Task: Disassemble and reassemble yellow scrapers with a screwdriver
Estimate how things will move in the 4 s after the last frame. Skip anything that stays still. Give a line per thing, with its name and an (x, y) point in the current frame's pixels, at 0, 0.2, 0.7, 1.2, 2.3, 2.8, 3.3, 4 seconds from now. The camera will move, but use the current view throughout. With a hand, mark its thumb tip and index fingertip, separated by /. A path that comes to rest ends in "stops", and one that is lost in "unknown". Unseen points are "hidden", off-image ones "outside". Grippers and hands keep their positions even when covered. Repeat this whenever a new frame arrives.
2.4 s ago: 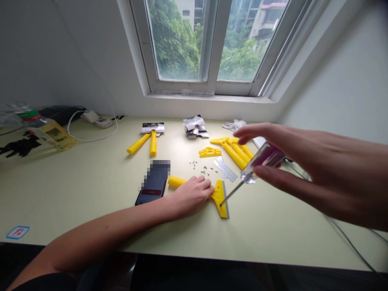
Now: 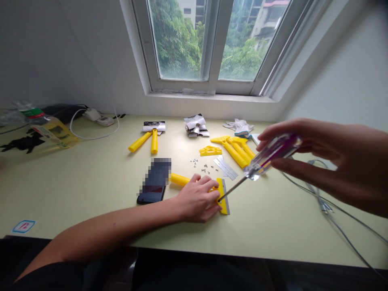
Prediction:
purple-handled screwdriver: (259, 166) (272, 158) (249, 132) (306, 107) (211, 142) (213, 139) (288, 136) (257, 140)
yellow scraper: (200, 188) (199, 188) (199, 187) (198, 178) (188, 166) (189, 164) (190, 167) (189, 169)
yellow plastic clamp plate: hidden hidden hidden hidden (205, 153) (203, 151) (214, 168) (212, 174)
left hand: (221, 208)/(216, 199) (221, 205)/(219, 201) (217, 197)/(222, 198) (213, 183)/(220, 186) (205, 152)/(203, 151) (206, 152)/(203, 150) (206, 167)/(210, 167) (205, 170)/(210, 175)
right hand: (272, 164)/(262, 141) (285, 144)/(275, 120) (259, 105)/(257, 93) (330, 77)/(350, 48) (206, 148)/(207, 147) (205, 144)/(206, 144) (247, 123)/(245, 120) (285, 89)/(273, 106)

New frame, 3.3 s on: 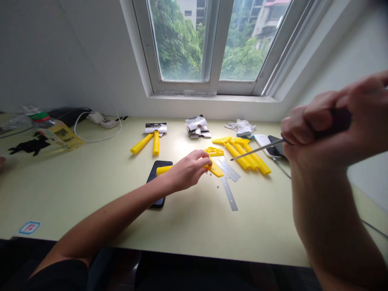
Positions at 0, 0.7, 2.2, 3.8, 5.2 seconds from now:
purple-handled screwdriver: (291, 138) (258, 142) (244, 138) (267, 117) (293, 109)
yellow scraper: (191, 169) (190, 171) (190, 171) (184, 156) (195, 159)
yellow plastic clamp plate: (215, 170) (214, 176) (213, 177) (209, 180) (209, 180)
left hand: (208, 169)/(211, 169) (207, 172)/(211, 177) (202, 171)/(212, 177) (192, 155)/(200, 152) (212, 168)/(211, 169)
right hand: (248, 126)/(246, 122) (287, 90)/(274, 108) (257, 118)/(248, 106) (294, 85)/(301, 76) (332, 73)/(345, 57)

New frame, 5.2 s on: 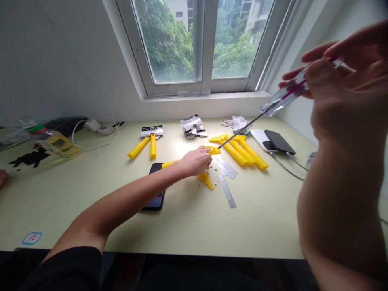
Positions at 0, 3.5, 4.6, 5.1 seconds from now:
purple-handled screwdriver: (276, 103) (262, 102) (243, 171) (224, 150)
yellow scraper: (191, 159) (232, 139) hidden hidden
left hand: (208, 166)/(208, 168) (232, 131)/(230, 131) (194, 180)/(197, 182) (179, 163)/(182, 166)
right hand: (308, 65)/(317, 49) (243, 106)/(241, 99) (218, 184)/(221, 183) (197, 163)/(200, 160)

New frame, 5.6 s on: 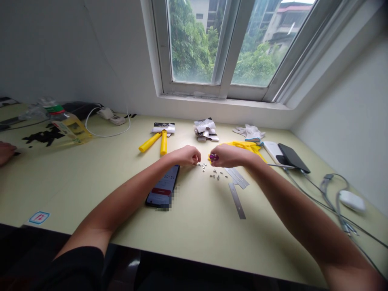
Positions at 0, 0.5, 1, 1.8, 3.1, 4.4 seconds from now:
purple-handled screwdriver: (249, 162) (299, 198) (299, 195) (294, 193) (239, 165) (233, 148)
metal scraper blade: (237, 201) (242, 198) (243, 186) (243, 187) (244, 180) hidden
yellow scraper: (164, 141) (164, 141) (164, 141) (164, 141) (164, 141) (199, 167)
black and white cardboard sleeve: (164, 128) (164, 128) (164, 128) (164, 128) (164, 128) (205, 140)
left hand: (196, 163)/(199, 164) (204, 169)/(208, 169) (203, 166)/(206, 169) (201, 164)/(204, 164) (161, 175)/(162, 164) (209, 162)/(208, 150)
right hand: (215, 166)/(219, 166) (239, 196)/(245, 192) (240, 179)/(245, 180) (237, 179)/(242, 180) (235, 166)/(241, 172) (224, 153)/(229, 154)

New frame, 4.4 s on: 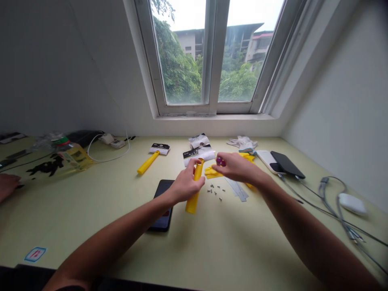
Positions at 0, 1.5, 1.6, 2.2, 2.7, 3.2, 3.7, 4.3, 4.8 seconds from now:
purple-handled screwdriver: (223, 162) (248, 169) (247, 170) (248, 169) (256, 163) (291, 151) (283, 156) (280, 158) (256, 169)
yellow scraper: (195, 183) (201, 186) (201, 190) (207, 185) (218, 171) (238, 151) (232, 160) (230, 164) (209, 191)
black and white cardboard sleeve: (199, 156) (209, 159) (208, 165) (219, 191) (223, 206) (200, 165) (195, 134) (193, 141) (188, 141)
left hand: (203, 177)/(201, 165) (192, 159)/(184, 147) (188, 153)/(186, 145) (211, 176)/(208, 166) (219, 201)/(212, 185) (196, 158)/(194, 155) (192, 135)/(190, 133) (187, 140)/(187, 139) (217, 173)/(226, 177)
right hand: (215, 167)/(221, 168) (221, 156)/(222, 156) (220, 157)/(220, 158) (220, 154)/(223, 155) (229, 147)/(232, 148) (264, 126)/(269, 127) (252, 132)/(255, 134) (247, 137)/(249, 138) (228, 148)/(228, 149)

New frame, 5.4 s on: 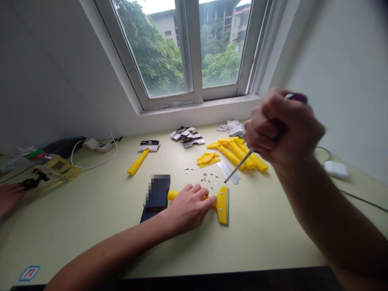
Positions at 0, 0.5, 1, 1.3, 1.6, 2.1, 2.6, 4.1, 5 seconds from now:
purple-handled screwdriver: (261, 144) (228, 154) (258, 145) (233, 152) (219, 155) (228, 148) (228, 146) (245, 146) (237, 147)
yellow scraper: (203, 201) (201, 201) (200, 204) (199, 206) (208, 217) (200, 206) stops
black smartphone: (156, 199) (156, 199) (156, 199) (156, 199) (156, 199) (156, 199) (156, 199) (148, 191) (139, 177)
left hand: (208, 208)/(218, 200) (207, 208)/(219, 194) (214, 210)/(210, 204) (213, 209)/(209, 206) (217, 220)/(219, 212) (212, 206)/(210, 198) (211, 183)/(211, 182) (155, 200)/(136, 181) (193, 206)/(196, 186)
right hand: (260, 98)/(277, 117) (222, 121)/(240, 129) (272, 96)/(291, 120) (229, 117)/(249, 131) (212, 128)/(227, 137) (224, 119)/(239, 130) (227, 114)/(243, 128) (229, 127)/(244, 138) (228, 125)/(246, 137)

